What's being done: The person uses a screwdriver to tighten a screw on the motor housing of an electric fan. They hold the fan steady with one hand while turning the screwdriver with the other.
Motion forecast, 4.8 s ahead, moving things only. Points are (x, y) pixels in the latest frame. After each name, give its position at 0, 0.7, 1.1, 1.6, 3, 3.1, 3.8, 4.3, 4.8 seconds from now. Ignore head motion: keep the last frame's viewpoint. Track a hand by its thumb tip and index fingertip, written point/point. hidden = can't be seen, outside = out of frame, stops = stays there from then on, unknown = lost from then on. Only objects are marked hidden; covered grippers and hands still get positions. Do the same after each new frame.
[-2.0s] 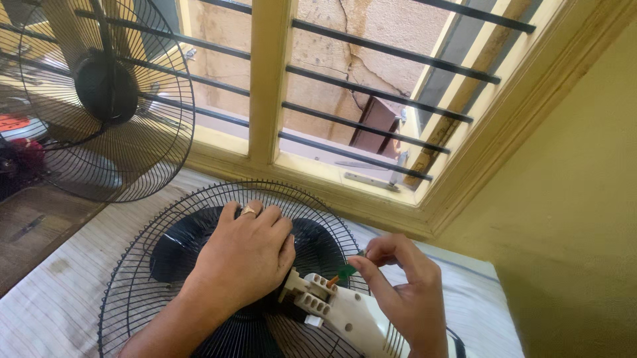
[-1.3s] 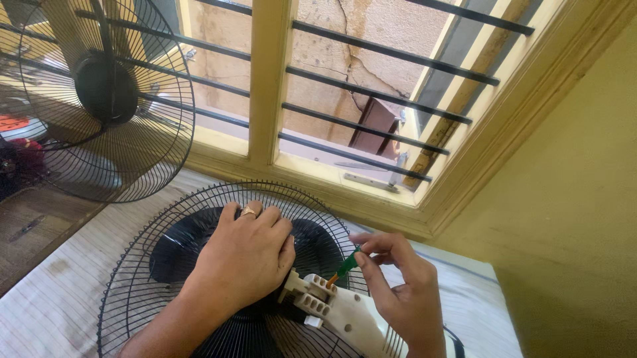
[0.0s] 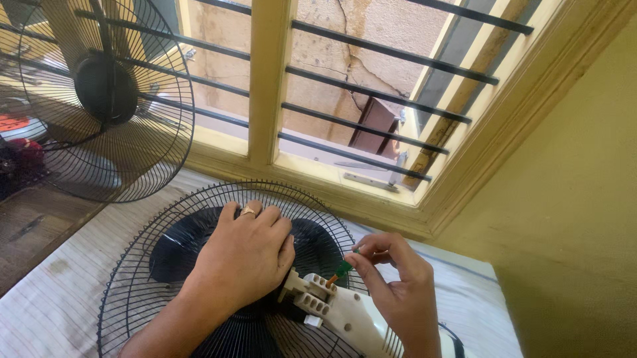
right hand: (350, 256)/(362, 251) (353, 260)/(361, 252) (351, 261)/(361, 254) (351, 260)/(361, 253) (345, 266)/(362, 256) (343, 268)/(355, 254) (344, 279)/(347, 256) (336, 280)/(345, 259) (339, 269)/(345, 250)

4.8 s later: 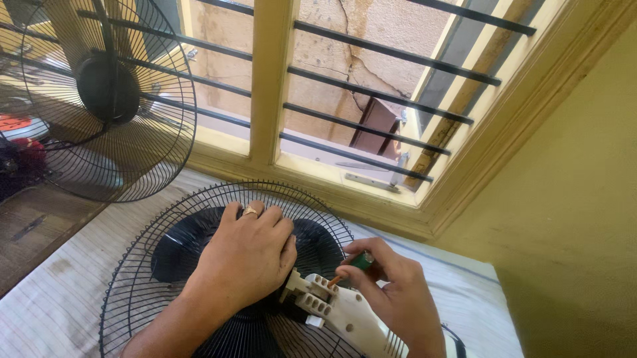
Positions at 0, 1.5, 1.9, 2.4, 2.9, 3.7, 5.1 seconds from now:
right hand: (340, 270)/(346, 251) (357, 261)/(356, 233) (366, 254)/(360, 220) (357, 258)/(356, 235) (371, 264)/(361, 232) (371, 266)/(360, 243) (362, 270)/(360, 247)

